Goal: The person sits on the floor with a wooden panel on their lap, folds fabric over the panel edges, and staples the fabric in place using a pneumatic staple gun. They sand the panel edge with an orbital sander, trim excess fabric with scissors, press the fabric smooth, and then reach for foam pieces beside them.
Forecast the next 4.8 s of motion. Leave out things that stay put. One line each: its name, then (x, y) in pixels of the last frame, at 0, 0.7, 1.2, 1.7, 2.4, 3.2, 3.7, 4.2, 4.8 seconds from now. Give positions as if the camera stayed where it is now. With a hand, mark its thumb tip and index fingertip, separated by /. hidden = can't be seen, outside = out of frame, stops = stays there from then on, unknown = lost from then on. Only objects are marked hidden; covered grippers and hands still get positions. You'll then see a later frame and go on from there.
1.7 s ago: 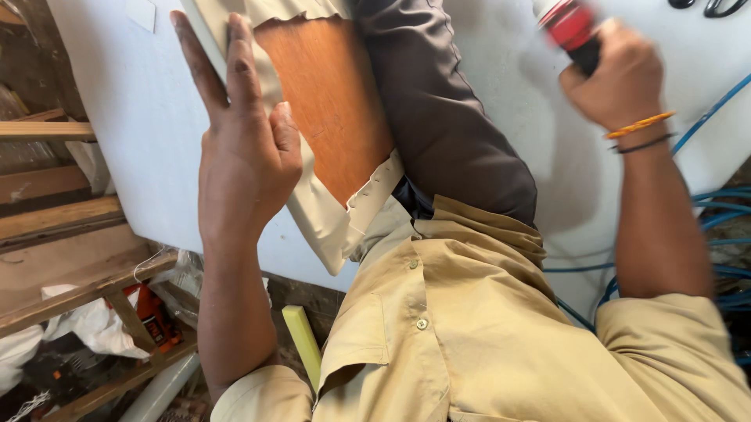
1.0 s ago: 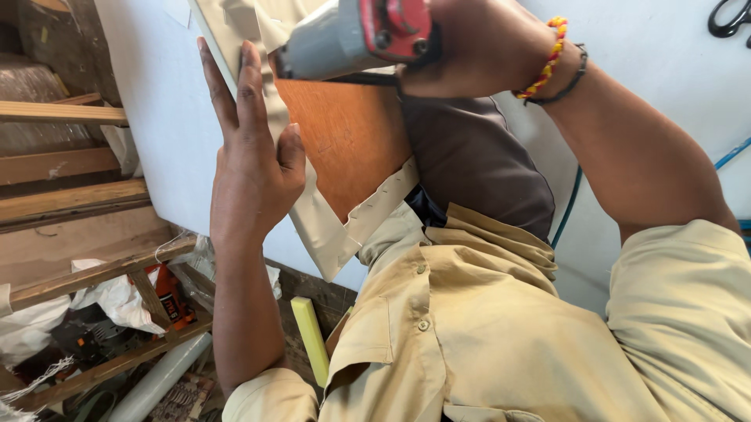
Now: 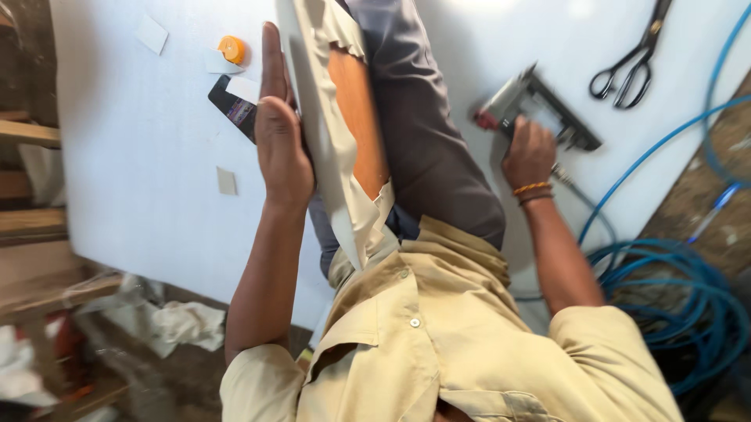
fabric-covered wooden panel: (346, 123) (331, 98) (334, 106) (318, 121) (319, 132) (314, 124) (324, 143) (337, 145) (340, 146)
pneumatic staple gun: (534, 111) (519, 121) (519, 121) (519, 121) (532, 103) (365, 144) (532, 111) (513, 134) (513, 134)
left hand: (277, 107)/(273, 48) (366, 236)/(300, 121) (392, 223)/(294, 113) (309, 182)/(290, 112) (299, 182)/(279, 112) (302, 180)/(280, 108) (299, 236)/(281, 157) (391, 234)/(305, 187) (373, 241)/(305, 186)
right hand: (517, 135)/(516, 108) (370, 102)/(356, 129) (376, 119)/(363, 145) (352, 134)/(364, 143) (521, 134)/(540, 121) (409, 168)/(416, 149) (513, 129)/(529, 104) (384, 183)/(383, 187) (373, 197)/(378, 203)

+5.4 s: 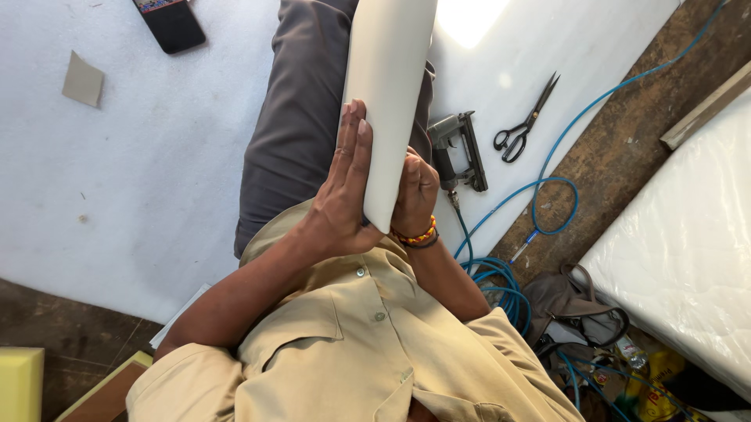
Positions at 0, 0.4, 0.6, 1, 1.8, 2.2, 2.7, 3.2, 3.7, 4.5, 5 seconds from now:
fabric-covered wooden panel: (391, 94) (347, 100) (336, 94) (312, 113) (319, 99) (318, 98) (317, 90) (321, 90) (357, 77) (332, 91) (191, 150)
pneumatic staple gun: (455, 150) (455, 150) (455, 150) (455, 150) (462, 137) (417, 164) (375, 165) (421, 150) (459, 186) (465, 185) (457, 196)
left hand: (379, 209)/(364, 124) (362, 206)/(324, 135) (326, 167)/(282, 120) (271, 154)/(237, 129) (284, 151)/(247, 121) (287, 151)/(247, 118) (292, 153)/(226, 123) (307, 155)/(232, 127) (353, 226)/(317, 117) outside outside
right hand: (416, 157)/(382, 162) (358, 150)/(348, 168) (327, 150)/(328, 169) (310, 153)/(321, 162) (455, 163)/(470, 146) (423, 206)/(427, 197) (395, 209)/(404, 191) (427, 199)/(438, 183) (438, 193)/(461, 177) (433, 167)/(441, 163) (344, 51)/(343, 35)

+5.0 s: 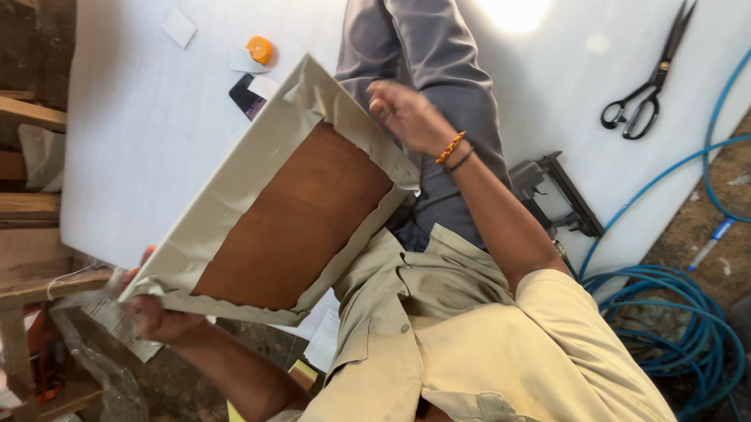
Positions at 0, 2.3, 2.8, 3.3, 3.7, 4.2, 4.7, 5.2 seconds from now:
fabric-covered wooden panel: (287, 211) (416, 97) (414, 111) (401, 122) (396, 127) (394, 127) (386, 131) (380, 130)
black tailor scissors: (651, 82) (637, 131) (541, 266) (517, 289) (516, 294) (505, 278) (495, 267) (495, 250)
left hand: (135, 296)/(126, 267) (489, 167)/(499, 164) (488, 169)/(494, 165) (468, 195)/(476, 192) (464, 202)/(471, 199) (467, 208)/(470, 208) (462, 222)/(464, 221) (458, 224)/(461, 220)
right hand: (374, 101)/(374, 86) (650, 90)/(639, 104) (592, 322)/(548, 299) (574, 334)/(527, 327) (579, 342)/(529, 337) (555, 306)/(515, 315) (545, 299)/(517, 312) (559, 282)/(517, 294)

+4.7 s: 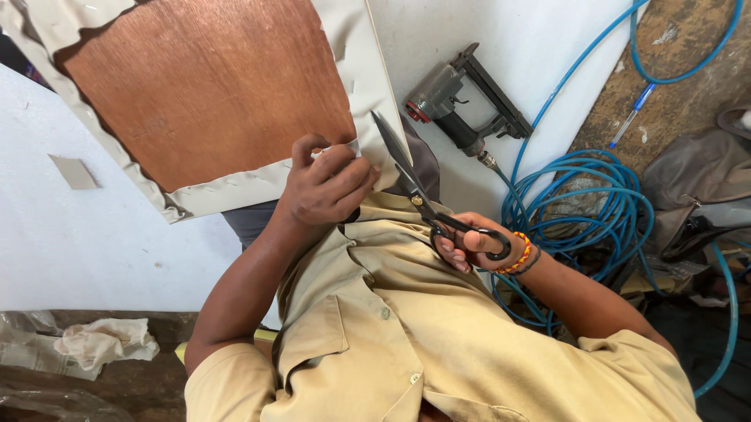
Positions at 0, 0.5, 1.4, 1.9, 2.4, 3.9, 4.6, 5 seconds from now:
fabric-covered wooden panel: (211, 88) (203, 86) (198, 84) (198, 84) (190, 83) (214, 80) (235, 95) (243, 92)
black tailor scissors: (422, 204) (419, 186) (522, 105) (487, 92) (487, 65) (444, 94) (438, 112) (434, 105)
left hand: (371, 171)/(372, 172) (368, 174)/(369, 171) (278, 94)/(276, 90) outside outside (393, 106)/(396, 98) (412, 125)/(403, 109) (409, 115)/(390, 93)
right hand: (476, 236)/(452, 247) (487, 217)/(448, 231) (519, 182)/(504, 172) (472, 157)/(468, 153) (459, 137)/(461, 132) (487, 122)/(521, 56) (470, 153)/(506, 84) (460, 130)/(495, 89)

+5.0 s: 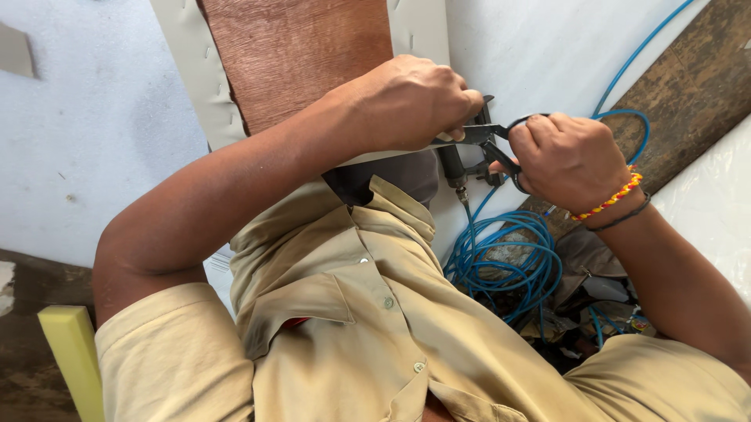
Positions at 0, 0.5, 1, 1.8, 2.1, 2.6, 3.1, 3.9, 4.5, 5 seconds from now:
fabric-covered wooden panel: (303, 56) (308, 54) (320, 61) (315, 36) (302, 27) (283, 14) outside (322, 19) (327, 27) (325, 34)
black tailor scissors: (475, 136) (477, 150) (477, 167) (506, 108) (515, 106) (510, 132) (553, 85) (509, 154) (502, 116) (493, 109)
left hand: (460, 136)/(451, 113) (472, 126)/(471, 109) (482, 130)/(494, 107) unknown
right hand: (490, 163)/(528, 142) (469, 165)/(493, 122) (457, 176)/(477, 142) (492, 164)/(546, 157) (482, 166)/(505, 160) (472, 171)/(473, 176) (494, 138)/(504, 138) (482, 201)/(528, 181) (516, 161)/(564, 114) (512, 143)/(552, 93)

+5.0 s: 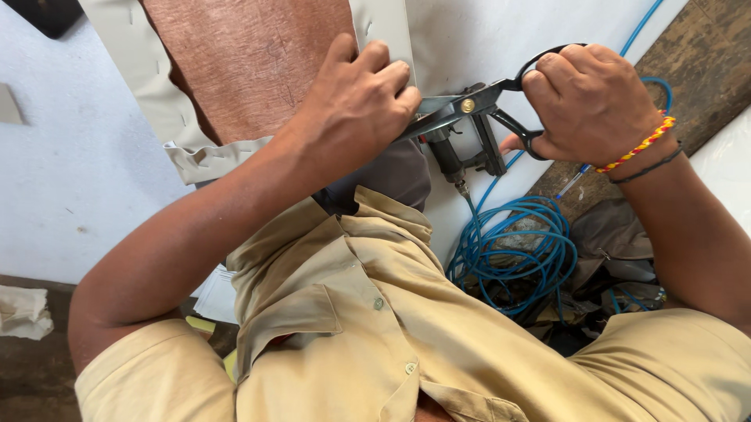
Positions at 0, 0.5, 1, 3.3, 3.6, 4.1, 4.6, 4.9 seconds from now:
fabric-covered wooden panel: (252, 64) (259, 83) (261, 90) (254, 24) (251, 22) (246, 28) (242, 15) (242, 5)
black tailor scissors: (472, 105) (474, 113) (457, 119) (534, 45) (511, 171) (426, 209) (425, 181) (418, 157)
left hand: (392, 104)/(395, 102) (396, 103)/(406, 102) (406, 113)/(422, 96) (356, 111)/(356, 117) (395, 160)/(390, 144) (416, 103)/(424, 88) (411, 97)/(419, 93) (404, 106)/(415, 100)
right hand: (496, 142)/(536, 83) (505, 124)/(549, 112) (466, 156)/(518, 112) (537, 25)/(542, 39) (488, 243)/(476, 211) (459, 268)/(421, 249) (474, 236)/(420, 231) (481, 206)/(419, 214)

